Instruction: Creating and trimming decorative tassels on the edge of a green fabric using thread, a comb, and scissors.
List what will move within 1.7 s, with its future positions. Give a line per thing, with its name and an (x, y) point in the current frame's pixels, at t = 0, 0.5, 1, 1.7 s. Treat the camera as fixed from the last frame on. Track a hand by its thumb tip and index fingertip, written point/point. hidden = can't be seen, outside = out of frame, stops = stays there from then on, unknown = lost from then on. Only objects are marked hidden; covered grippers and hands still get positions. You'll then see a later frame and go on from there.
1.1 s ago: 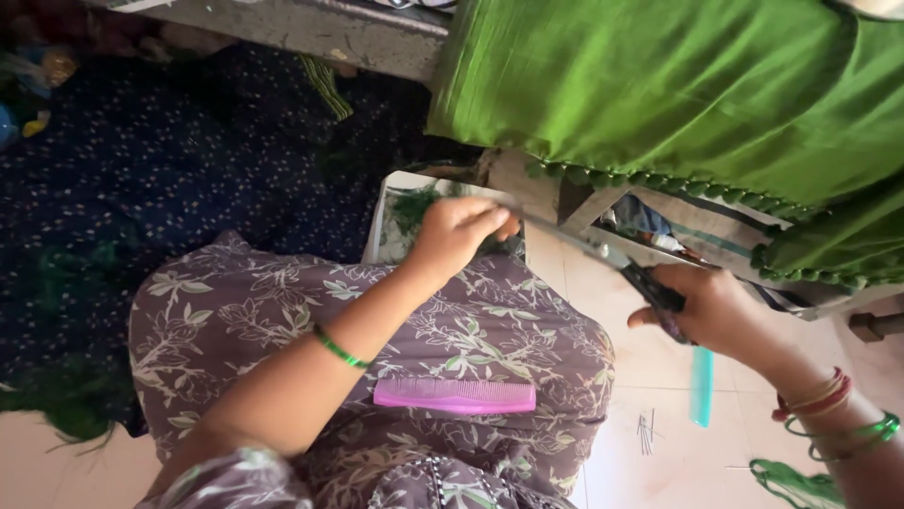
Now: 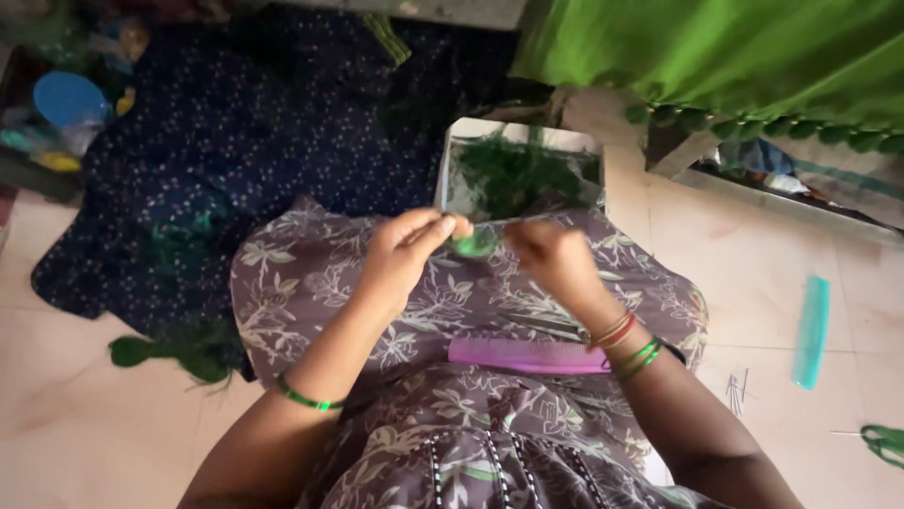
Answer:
green thread bundle: (476, 242) (575, 188) (676, 230) (684, 253)
left hand: (455, 228)/(461, 218) (557, 226)/(558, 201) (540, 266)/(533, 264) (600, 120)/(587, 168)
right hand: (516, 242)/(509, 229) (617, 198)/(629, 172) (828, 193)/(836, 188) (712, 223)/(715, 213)

